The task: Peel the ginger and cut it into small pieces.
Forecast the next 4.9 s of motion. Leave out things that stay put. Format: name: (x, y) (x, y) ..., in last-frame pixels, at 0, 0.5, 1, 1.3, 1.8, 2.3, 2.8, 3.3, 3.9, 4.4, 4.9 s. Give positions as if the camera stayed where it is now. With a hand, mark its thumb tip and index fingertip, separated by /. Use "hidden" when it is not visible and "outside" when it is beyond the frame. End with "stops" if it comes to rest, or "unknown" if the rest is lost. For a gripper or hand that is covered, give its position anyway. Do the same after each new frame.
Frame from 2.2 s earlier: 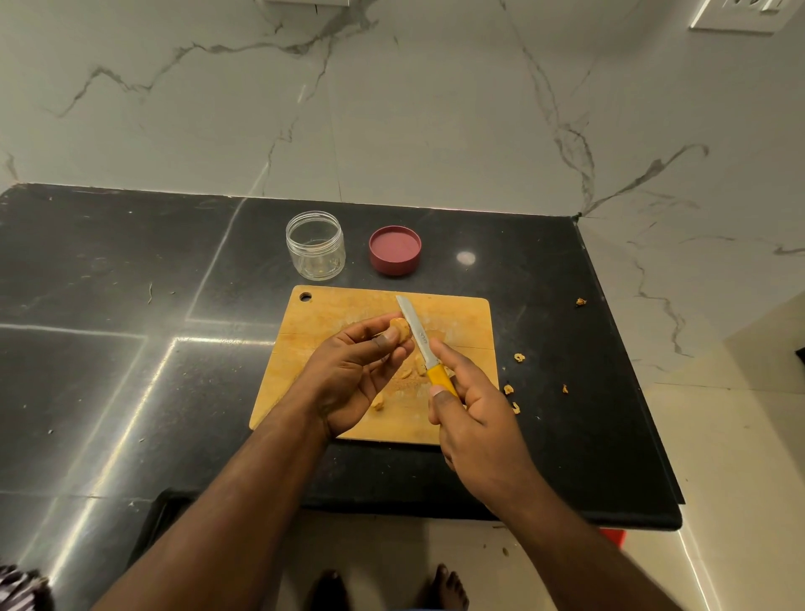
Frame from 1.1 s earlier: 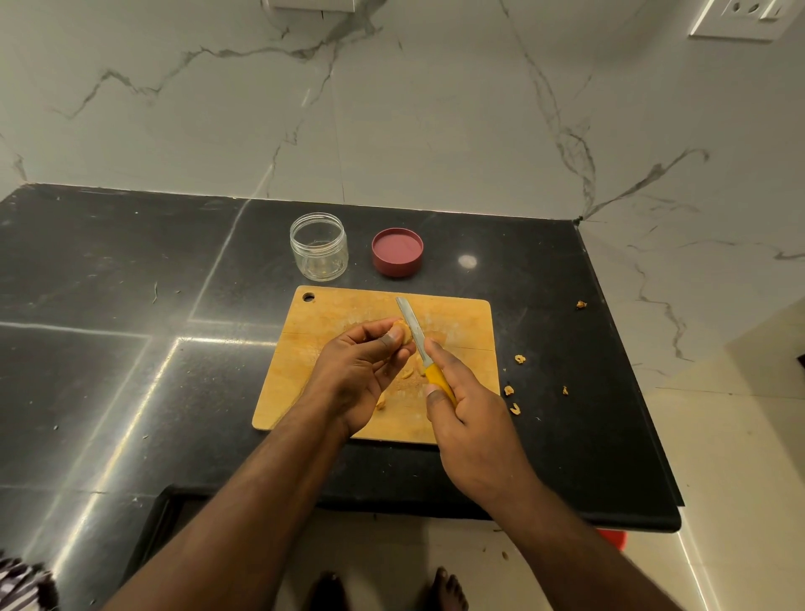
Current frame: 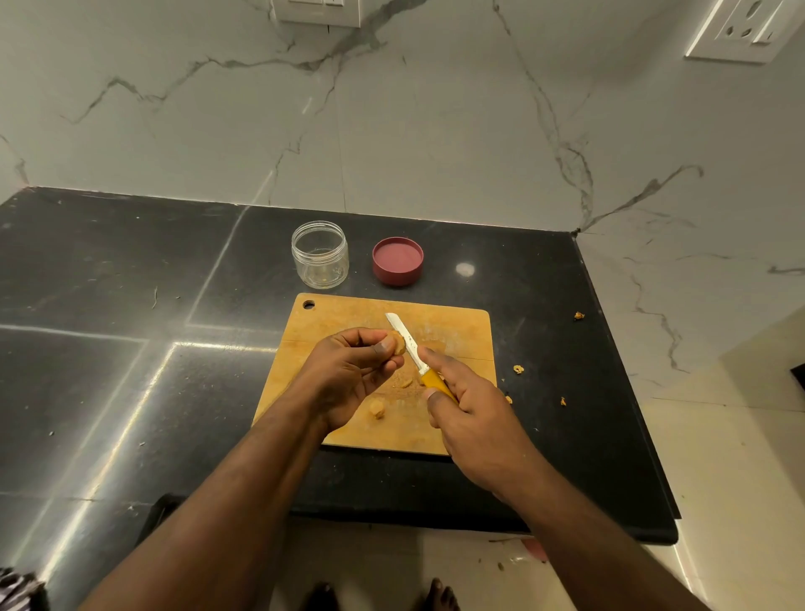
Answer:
yellow-handled knife: (419, 360) (423, 353) (427, 350) (433, 345) (426, 355) (432, 348) (425, 352) (425, 350) (428, 344) (421, 356) (412, 363)
peeled ginger piece: (396, 343) (403, 334) (409, 331) (412, 332) (410, 338) (412, 334) (411, 340) (410, 336) (413, 330) (407, 346) (400, 356)
left hand: (391, 347)/(396, 341) (404, 337)/(407, 332) (413, 332)/(422, 327) (409, 332)/(415, 328) (409, 338)/(415, 337) (407, 338)/(419, 334) (411, 347)/(423, 342) (411, 344)/(419, 339) (412, 336)/(425, 337) (401, 352)/(412, 352) (398, 358)/(407, 360)
right hand: (431, 385)/(419, 340) (430, 379)/(424, 332) (432, 373)/(425, 326) (447, 372)/(434, 329) (435, 382)/(426, 337) (444, 371)/(434, 327) (433, 375)/(424, 332) (433, 371)/(424, 330) (436, 366)/(429, 322) (441, 379)/(422, 341) (430, 387)/(412, 348)

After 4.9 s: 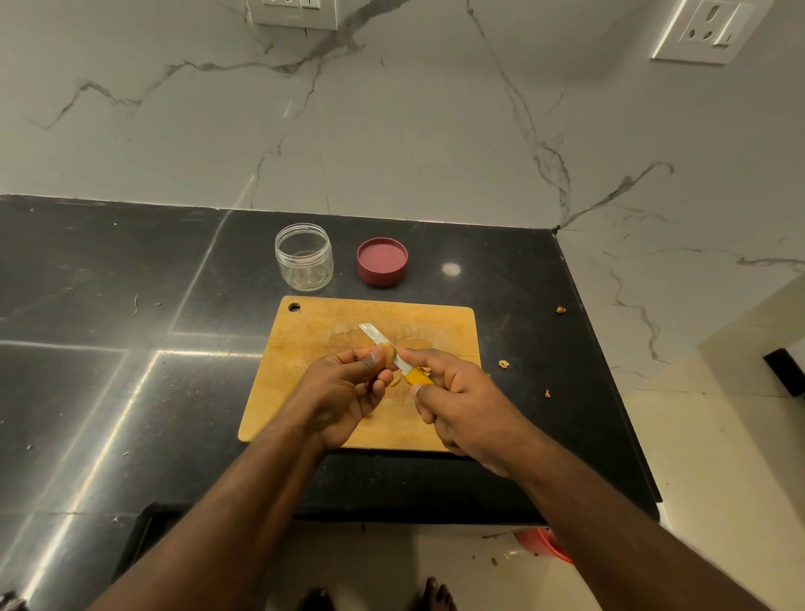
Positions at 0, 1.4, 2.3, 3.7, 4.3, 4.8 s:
yellow-handled knife: (398, 360) (398, 355) (407, 356) (400, 362) (397, 368) (400, 376)
right hand: (417, 383)/(398, 346) (404, 373)/(394, 337) (410, 374)/(403, 337) (403, 384)/(399, 346) (403, 391)/(395, 365) (408, 384)/(396, 367)

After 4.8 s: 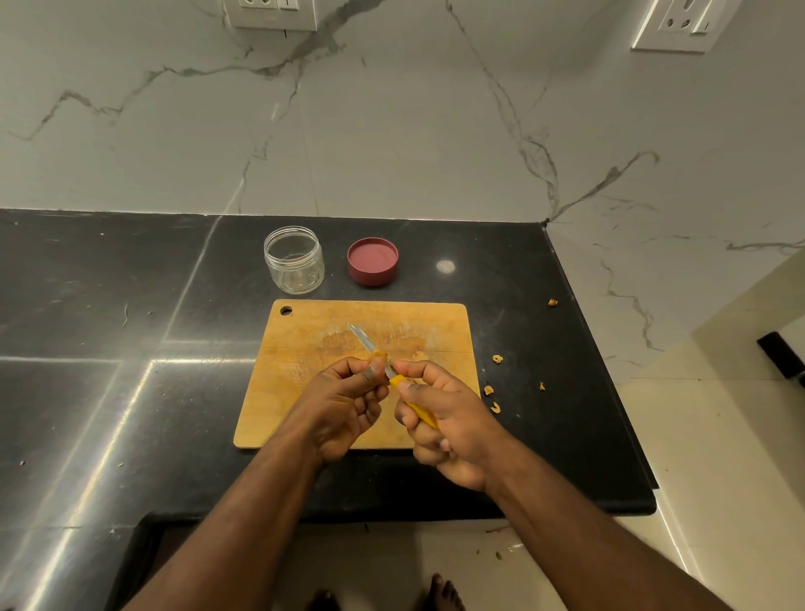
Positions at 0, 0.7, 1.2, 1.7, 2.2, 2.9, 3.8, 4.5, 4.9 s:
yellow-handled knife: (392, 375) (412, 343) (406, 338) (414, 339) (425, 333) (430, 350) (403, 377) (384, 381) (384, 382)
peeled ginger piece: (379, 360) (393, 369) (392, 365) (392, 367) hidden hidden hidden hidden hidden
small ginger chunk: hidden hidden hidden hidden (361, 408) hidden (361, 376) stops
left hand: (386, 365)/(380, 372) (388, 372)/(396, 369) (399, 375)/(404, 368) (396, 373)/(389, 368) (396, 345)/(398, 337) (355, 398)/(362, 387) (355, 392)/(355, 376) (360, 388)/(365, 363) (360, 383)/(364, 360)
right hand: (401, 383)/(389, 367) (406, 365)/(416, 337) (399, 359)/(410, 330) (401, 360)/(418, 334) (424, 349)/(431, 328) (428, 366)/(433, 346) (416, 393)/(408, 376) (397, 397)/(385, 369) (398, 394)/(383, 369)

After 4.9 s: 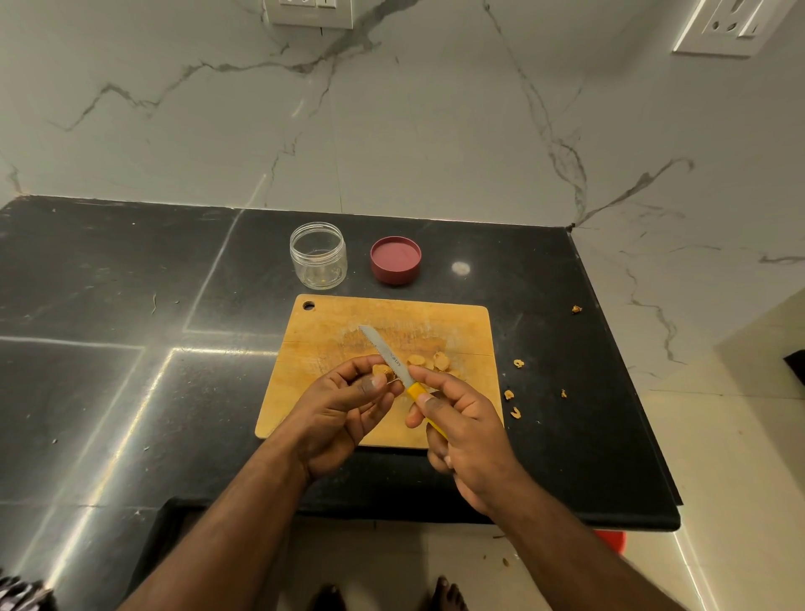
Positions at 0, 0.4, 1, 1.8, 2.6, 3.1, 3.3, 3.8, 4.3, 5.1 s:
yellow-handled knife: (407, 382) (438, 379) (455, 356) (450, 349) (509, 363) (532, 391) (534, 393) (540, 400) (475, 399) (447, 392)
small ginger chunk: (382, 373) (419, 372) (447, 368) (449, 360) (503, 391) (501, 410) (516, 417) (521, 411) (448, 401) (431, 390)
left hand: (384, 382)/(388, 358) (419, 374)/(421, 363) (446, 370)/(450, 364) (456, 365)/(464, 364) (499, 406)/(515, 380) (505, 423)/(516, 392) (519, 425)/(522, 386) (509, 416)/(508, 397) (444, 411)/(450, 387) (429, 399)/(429, 384)
right hand: (421, 394)/(408, 369) (451, 394)/(438, 366) (471, 410)/(462, 358) (474, 413)/(465, 362) (529, 418)/(524, 370) (537, 420)/(535, 386) (544, 412)/(538, 386) (548, 415)/(542, 390) (486, 416)/(479, 388) (460, 414)/(451, 385)

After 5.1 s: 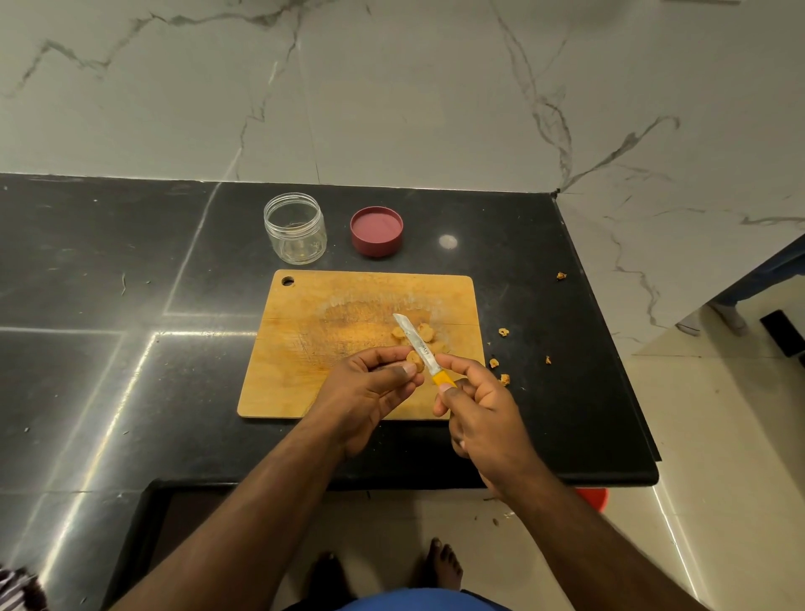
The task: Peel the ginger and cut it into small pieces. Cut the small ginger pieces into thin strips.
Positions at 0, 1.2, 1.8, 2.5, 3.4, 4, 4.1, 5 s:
yellow-handled knife: (430, 362) (428, 360) (417, 366) (422, 373) (508, 347) (453, 360) (448, 361) (419, 382)
small ginger chunk: (414, 360) (411, 356) (407, 365) (399, 363) (394, 366) (325, 325) (327, 326) (333, 320)
pile of ginger slices: (414, 334) (414, 334) (414, 334) (414, 334) (414, 334) (414, 334) (414, 334) (368, 352)
left hand: (413, 370)/(413, 355) (414, 363)/(413, 357) (407, 369)/(404, 363) (399, 366)/(394, 350) (388, 378)/(391, 361) (318, 322)/(321, 311) (310, 316)/(314, 304) (322, 320)/(336, 303)
right hand: (443, 383)/(434, 355) (442, 385)/(431, 351) (437, 384)/(419, 359) (437, 386)/(415, 364) (499, 372)/(492, 332) (445, 397)/(449, 340) (443, 396)/(446, 339) (408, 408)/(408, 355)

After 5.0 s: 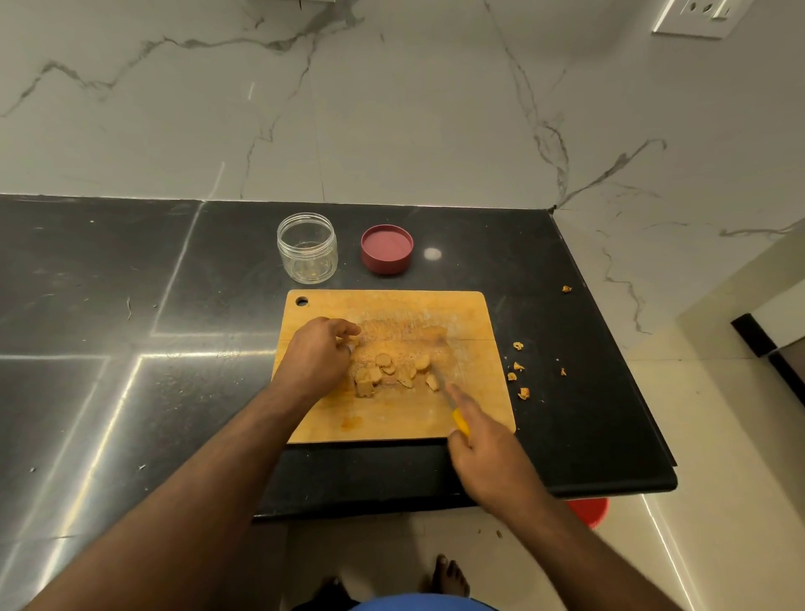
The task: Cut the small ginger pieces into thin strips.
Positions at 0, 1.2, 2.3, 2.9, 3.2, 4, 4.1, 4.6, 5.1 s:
yellow-handled knife: (449, 401) (421, 432) (413, 418) (430, 398) (446, 392) (472, 411) (468, 415) (463, 410) (457, 393)
small ginger chunk: (353, 340) hidden hidden hidden hidden hidden hidden (332, 354) (332, 354)
pile of ginger slices: (394, 372) (361, 389) (361, 389) (361, 389) hidden hidden hidden hidden hidden
single ginger slice: hidden (381, 405) (381, 405) (383, 404) (393, 400) (410, 370) (410, 365) (410, 366) (417, 375)
left hand: (343, 340)/(355, 323) (345, 351)/(349, 338) (341, 356)/(329, 341) (382, 398)/(392, 383) (391, 391)/(399, 388) (401, 363)/(400, 338) (387, 366)/(391, 343) (406, 362)/(412, 348) (410, 369)/(409, 357)
right hand: (440, 427)/(436, 373) (424, 456)/(424, 399) (409, 449)/(411, 395) (431, 426)/(428, 378) (450, 418)/(444, 369) (469, 444)/(467, 392) (467, 447)/(464, 397) (478, 433)/(462, 394) (468, 419)/(458, 383)

